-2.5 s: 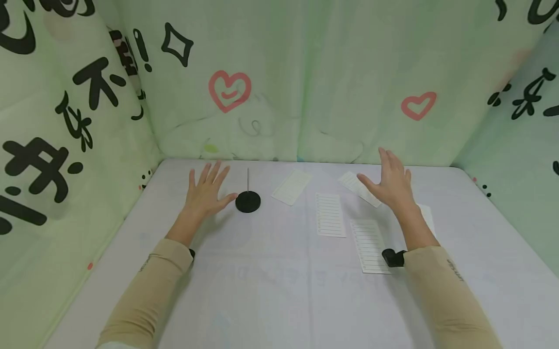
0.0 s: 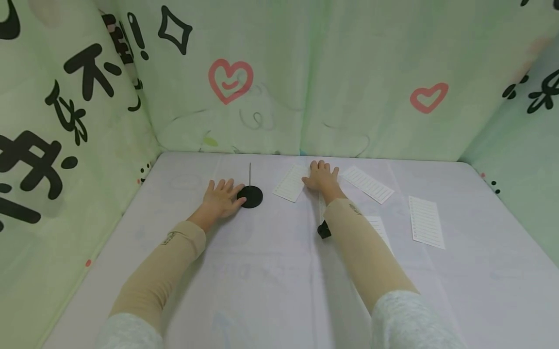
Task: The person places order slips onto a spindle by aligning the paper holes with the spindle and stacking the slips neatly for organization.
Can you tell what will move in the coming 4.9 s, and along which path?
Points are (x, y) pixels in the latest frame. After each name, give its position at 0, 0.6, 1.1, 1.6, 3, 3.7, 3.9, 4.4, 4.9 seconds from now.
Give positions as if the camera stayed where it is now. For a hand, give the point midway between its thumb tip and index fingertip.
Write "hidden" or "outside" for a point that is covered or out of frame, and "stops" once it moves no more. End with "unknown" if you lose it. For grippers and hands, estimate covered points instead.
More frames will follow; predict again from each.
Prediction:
white lined order slip: (292, 184) (292, 184) (293, 182) (294, 174) (290, 180) (262, 185) (255, 184) (235, 175) (226, 174)
right hand: (315, 170) (314, 170) (318, 167) (323, 168) (323, 171) (296, 173) (289, 172) (271, 162) (263, 162)

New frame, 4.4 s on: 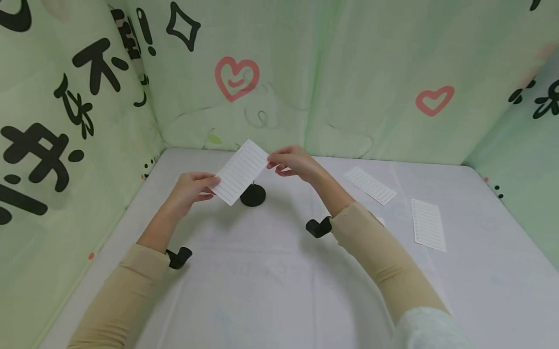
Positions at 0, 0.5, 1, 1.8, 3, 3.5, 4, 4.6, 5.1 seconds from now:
white lined order slip: (239, 173) (231, 172) (231, 175) (232, 178) (231, 199) (231, 203) stops
left hand: (227, 179) (219, 178) (221, 182) (224, 187) (222, 205) (221, 210) stops
right hand: (276, 161) (267, 160) (267, 162) (265, 163) (266, 187) (266, 191) (266, 191) (268, 190) (285, 192)

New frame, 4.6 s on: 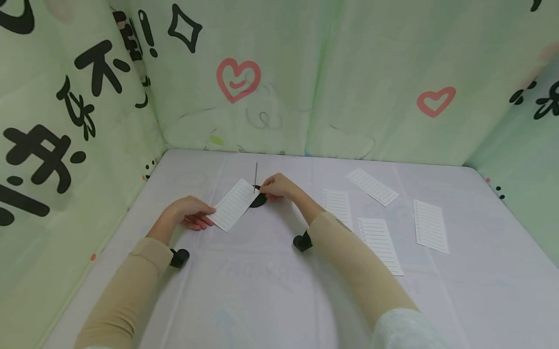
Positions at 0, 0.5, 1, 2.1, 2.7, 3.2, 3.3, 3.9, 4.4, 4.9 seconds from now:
white lined order slip: (338, 206) (338, 206) (338, 206) (338, 206) (338, 212) (338, 212) (338, 212) (336, 213) (317, 206) (294, 196)
right hand: (269, 191) (286, 193) (326, 191) (345, 196) (345, 198) (342, 195) (342, 194) (346, 189) (336, 181) (316, 170)

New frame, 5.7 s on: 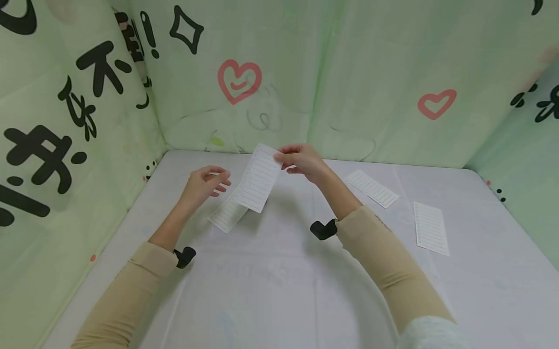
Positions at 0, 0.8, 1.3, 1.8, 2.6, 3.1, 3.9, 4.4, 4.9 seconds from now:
white lined order slip: (259, 178) (241, 178) (237, 180) (236, 181) (237, 179) (236, 179) (234, 179) (235, 188) (234, 199)
left hand: (237, 173) (229, 188) (225, 189) (226, 190) (227, 189) (226, 189) (226, 191) (227, 198) (225, 205)
right hand: (283, 157) (270, 159) (268, 162) (267, 164) (268, 161) (265, 161) (261, 161) (266, 171) (268, 185)

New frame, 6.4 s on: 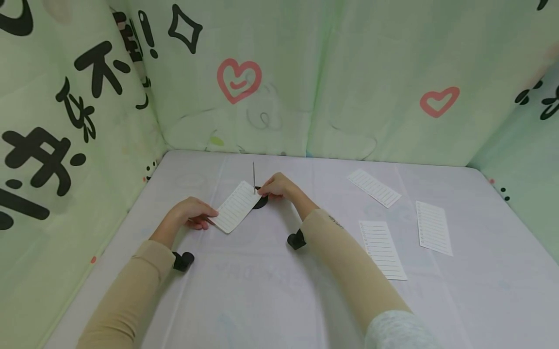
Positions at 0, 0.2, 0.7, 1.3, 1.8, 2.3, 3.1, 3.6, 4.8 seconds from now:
right hand: (268, 193) (268, 193) (272, 189) (315, 204) (371, 215) (388, 226) (383, 229) (385, 230) (387, 226)

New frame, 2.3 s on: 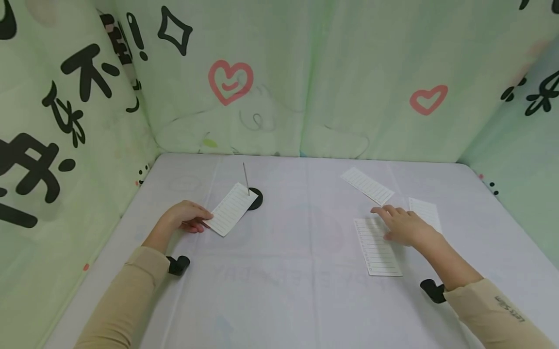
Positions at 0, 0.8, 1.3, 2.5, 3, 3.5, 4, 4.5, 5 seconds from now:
white lined order slip: (377, 246) (377, 246) (379, 247) (380, 247) (377, 238) (339, 212) (305, 181) (273, 166) (240, 166)
left hand: (220, 216) (219, 216) (220, 216) (220, 216) (220, 216) (220, 216) (220, 216) (214, 203) (221, 167)
right hand: (381, 223) (377, 226) (379, 228) (381, 224) (385, 212) (367, 192) (336, 172) (306, 158) (273, 153)

